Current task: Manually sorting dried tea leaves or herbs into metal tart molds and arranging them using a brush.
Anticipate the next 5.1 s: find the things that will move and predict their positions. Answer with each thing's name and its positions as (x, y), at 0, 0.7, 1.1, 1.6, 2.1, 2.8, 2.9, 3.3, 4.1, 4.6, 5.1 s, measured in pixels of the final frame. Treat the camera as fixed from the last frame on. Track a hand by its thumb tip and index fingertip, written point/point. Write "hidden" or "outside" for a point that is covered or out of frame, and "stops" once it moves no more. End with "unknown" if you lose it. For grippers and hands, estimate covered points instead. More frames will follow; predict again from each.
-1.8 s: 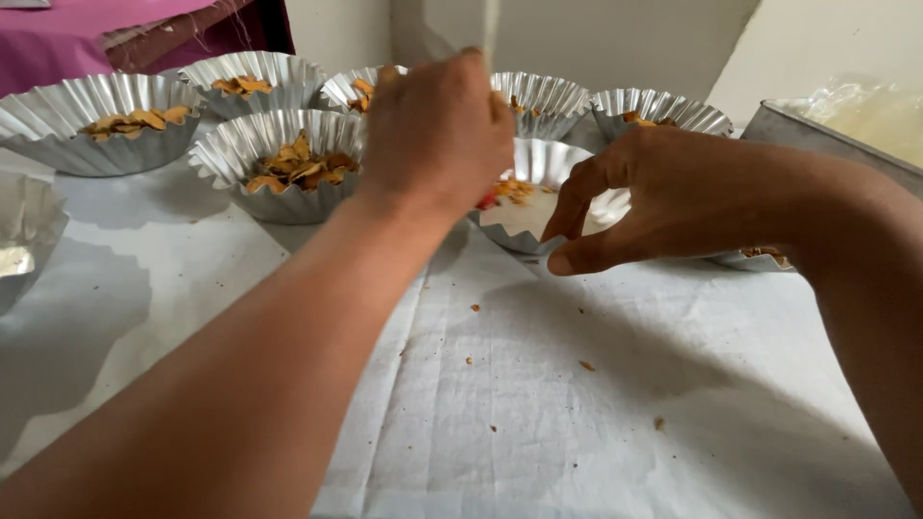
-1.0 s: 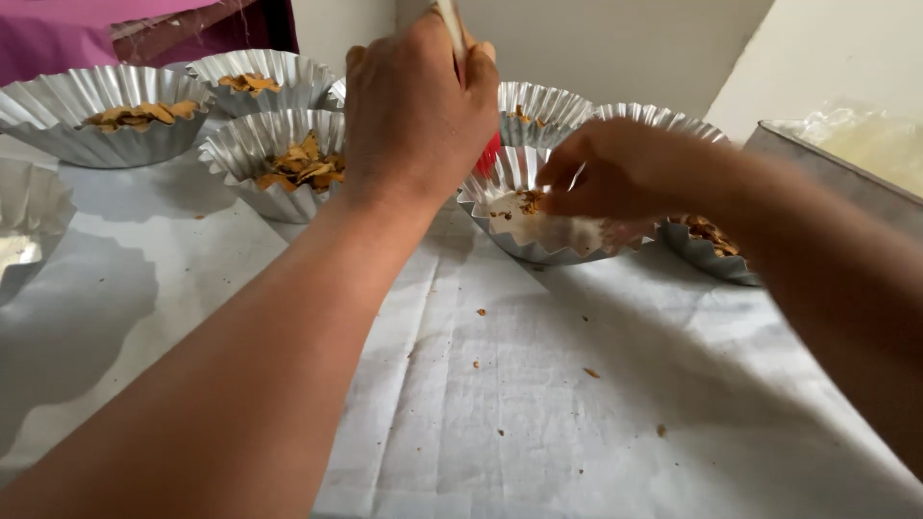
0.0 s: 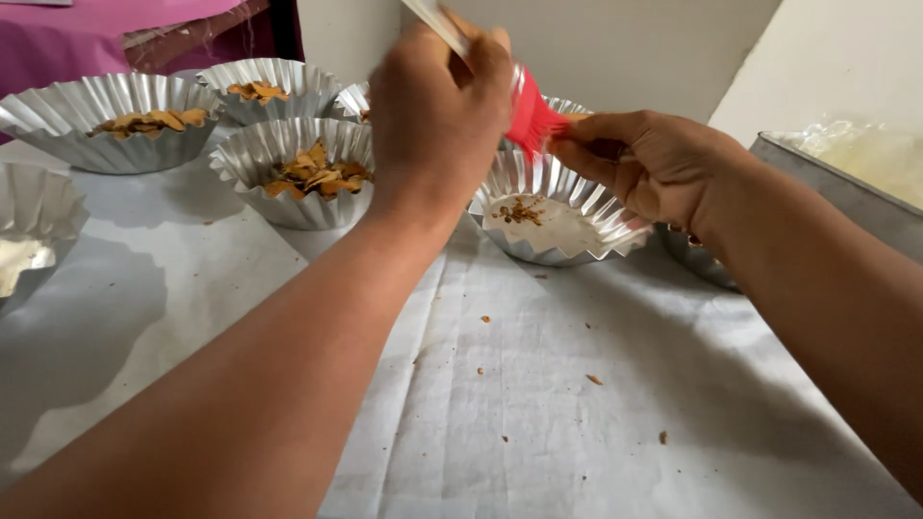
red silicone brush with clear handle: (493, 69) (519, 126) (526, 129) (522, 125) (569, 140) (555, 124) (530, 117) (515, 120) (464, 69) (473, 94) (473, 101)
nearly empty fluted metal mold: (557, 211) (557, 211) (557, 211) (578, 212) (596, 217) (578, 211) (573, 213) (568, 209) (561, 204) stops
left hand: (494, 41)/(495, 62) (536, 123)/(513, 149) (550, 116)/(540, 148) (540, 108)/(521, 127) (602, 147)/(579, 179) (580, 132)/(566, 157) (556, 115)/(544, 141) (540, 122)/(521, 150) (462, 49)/(471, 65) (478, 75)/(463, 101) (477, 78)/(461, 103)
right hand: (582, 129)/(576, 139) (746, 202)/(732, 200) (698, 179)/(708, 178) (616, 268)/(596, 258) (664, 276)/(662, 264) (631, 271)/(621, 259) (629, 274)/(618, 261) (631, 272)/(619, 255) (594, 180)/(573, 155) (543, 217)/(554, 234) (567, 217)/(541, 230)

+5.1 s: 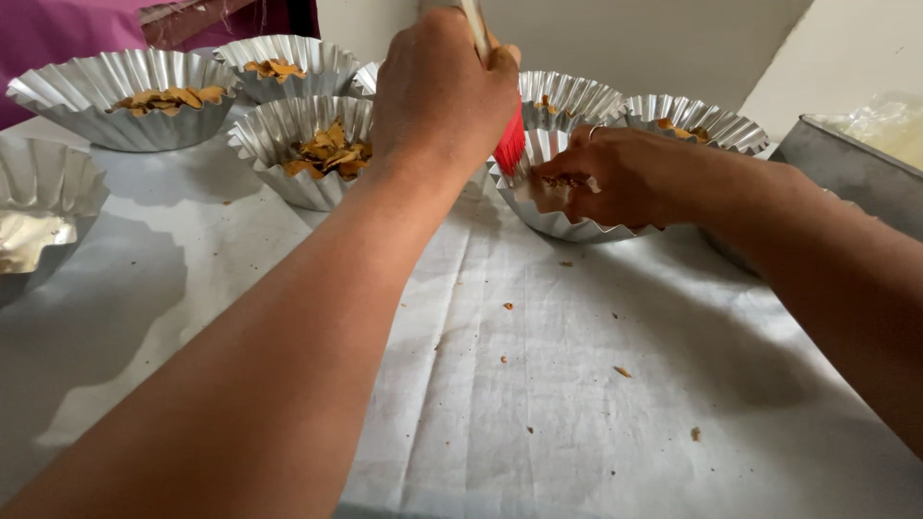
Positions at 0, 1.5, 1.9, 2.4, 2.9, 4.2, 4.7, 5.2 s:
red silicone brush with clear handle: (490, 79) (516, 61) (539, 76) (536, 63) (410, 145) hidden hidden (506, 43)
nearly empty fluted metal mold: (574, 190) (574, 190) (574, 190) (574, 190) (574, 182) hidden hidden (512, 119)
left hand: (495, 55)/(477, 81) (518, 30)/(522, 65) (543, 61)/(548, 73) (542, 38)/(538, 61) (548, 25)/(561, 43) unknown
right hand: (587, 203)/(558, 216) (629, 94)/(622, 100) (776, 180)/(768, 167) (756, 178)/(737, 176) (647, 223)/(634, 215) (715, 116)/(723, 11) (768, 85)/outside (824, 81)/(824, 37)

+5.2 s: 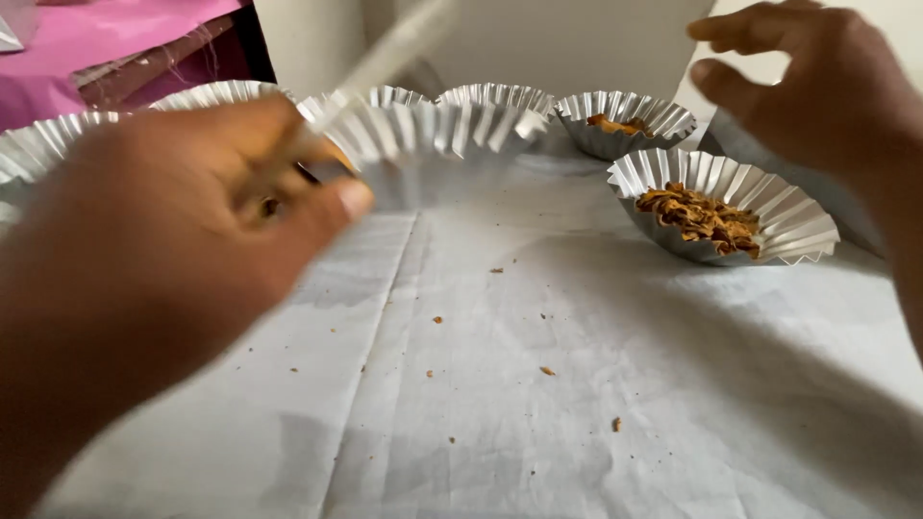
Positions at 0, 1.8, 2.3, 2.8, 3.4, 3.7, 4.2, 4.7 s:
red silicone brush with clear handle: (332, 108) (485, 157) (457, 161) (427, 166) stops
nearly empty fluted metal mold: (418, 151) (516, 202) (423, 203) stops
fluted metal mold heaped with dried pieces: (721, 211) (721, 211) (721, 211) (719, 207) (634, 220) stops
small clear plastic bag: hidden hidden hidden (830, 86) (700, 133) (689, 164) (687, 160) (669, 170)
left hand: (362, 216)/(343, 217) (519, 251)/(456, 264) (532, 237)/(456, 234) (621, 240)/(621, 254) (633, 77)/(589, 152) (616, 126)/(605, 162) (609, 95)/(620, 149) (617, 80)/(627, 124)

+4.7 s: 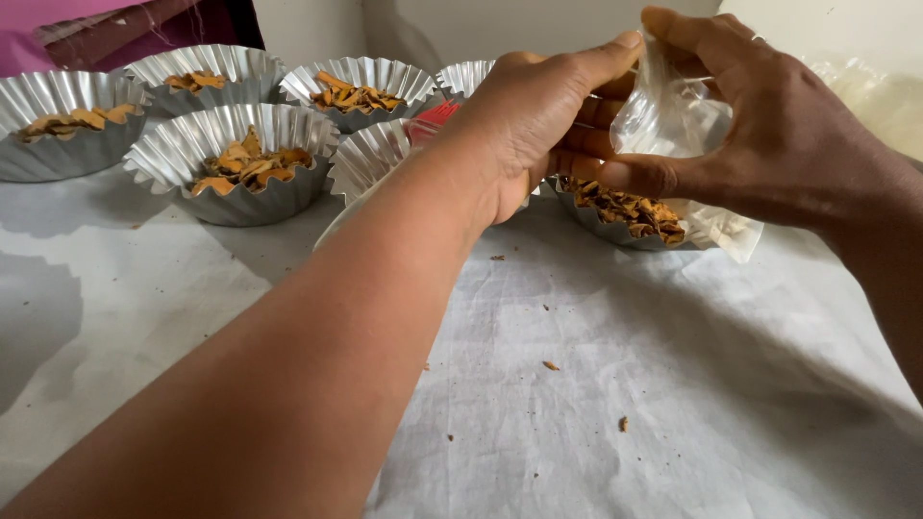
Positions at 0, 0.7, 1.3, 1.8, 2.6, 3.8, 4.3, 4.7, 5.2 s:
small clear plastic bag: (681, 144) (671, 155) (685, 145) (793, 115) (757, 150) (722, 140) (720, 139) (716, 139) (735, 127)
handful of dried brown pieces: hidden hidden hidden hidden hidden (627, 95) (643, 91) (647, 132) (706, 148)
left hand: (635, 39)/(638, 93) (617, 106)/(610, 93) (642, 133)/(672, 133) (663, 191)/(620, 206) (597, 170)/(595, 165) (600, 108)/(605, 104) (619, 108)/(633, 105) (636, 91)/(624, 33) (676, 22)/outside
right hand: (621, 197)/(655, 26) (615, 222)/(630, 52) (621, 218)/(634, 35) (730, 97)/(754, 19) (697, 175)/(685, 89) (664, 189)/(667, 86) (657, 189)/(670, 83) (656, 189)/(669, 86) (671, 124)/(673, 115)

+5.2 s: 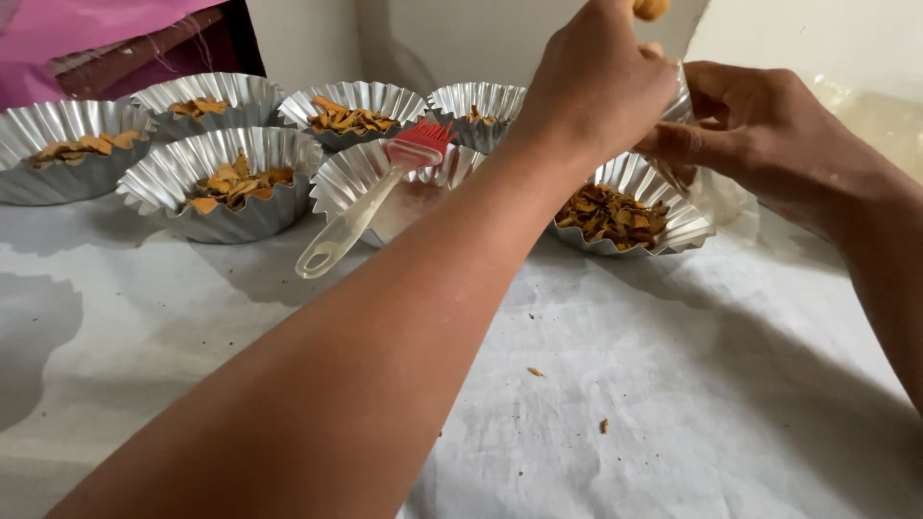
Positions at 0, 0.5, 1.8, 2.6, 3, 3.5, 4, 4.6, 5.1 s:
red silicone brush with clear handle: (376, 196) (428, 146) (86, 311) hidden hidden (64, 331) stops
nearly empty fluted metal mold: (399, 192) (445, 189) (106, 353) (77, 386) stops
fluted metal mold heaped with dried pieces: (623, 205) (623, 205) (623, 205) (577, 199) (534, 217) (535, 206) stops
small clear plastic bag: (707, 151) (723, 105) (656, 125) (656, 139) (605, 146) (584, 148) (579, 153) (571, 164) (593, 152)
left hand: (648, 57)/(648, 9) (471, 179)/(446, 153) outside (474, 230)/(476, 218) (518, 234)/(497, 186) (502, 202)/(495, 189) (504, 229)/(499, 212) (500, 200)/(498, 184) (538, 92)/(521, 95)
right hand: (647, 149)/(651, 139) (694, 85)/(692, 99) (632, 125)/(636, 100) (620, 173)/(624, 86) (567, 184)/(591, 96) (552, 194)/(574, 103) (552, 177)/(565, 116) (552, 216)/(552, 132) (555, 194)/(567, 121)

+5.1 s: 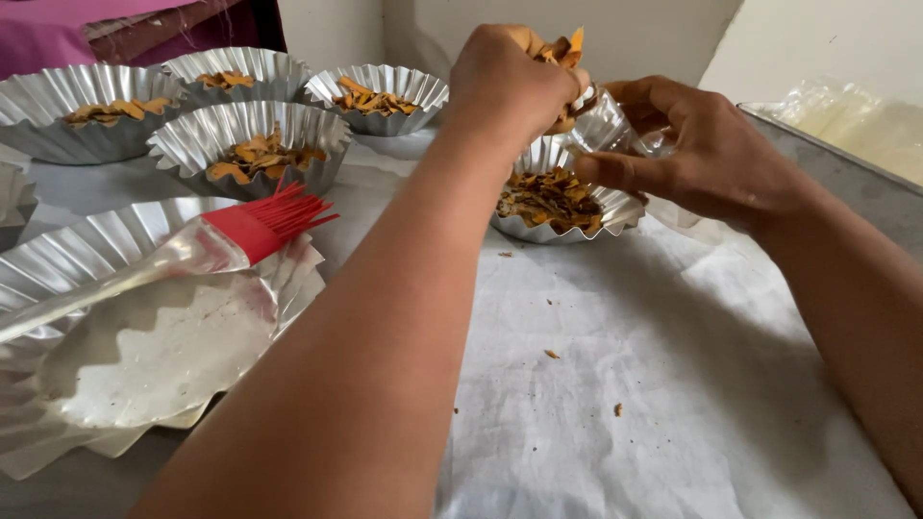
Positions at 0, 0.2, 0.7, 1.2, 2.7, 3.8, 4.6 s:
small clear plastic bag: (627, 144) (628, 147) (616, 150) (613, 150) (616, 108) (625, 121) (643, 115)
handful of dried brown pieces: (562, 65) (575, 81) (570, 125) (590, 147) (620, 122) (624, 128) (653, 122)
left hand: (576, 82)/(559, 84) (591, 85)/(564, 107) (542, 126)/(562, 139) (564, 130)/(554, 124) (728, 246)/(715, 207) (540, 51)/(535, 83) (551, 219)/(552, 216)
right hand: (589, 182)/(602, 113) (585, 179)/(600, 111) (575, 195)/(595, 125) (575, 197)/(604, 114) (599, 154)/(617, 93) (602, 156)/(615, 78) (618, 149)/(640, 72)

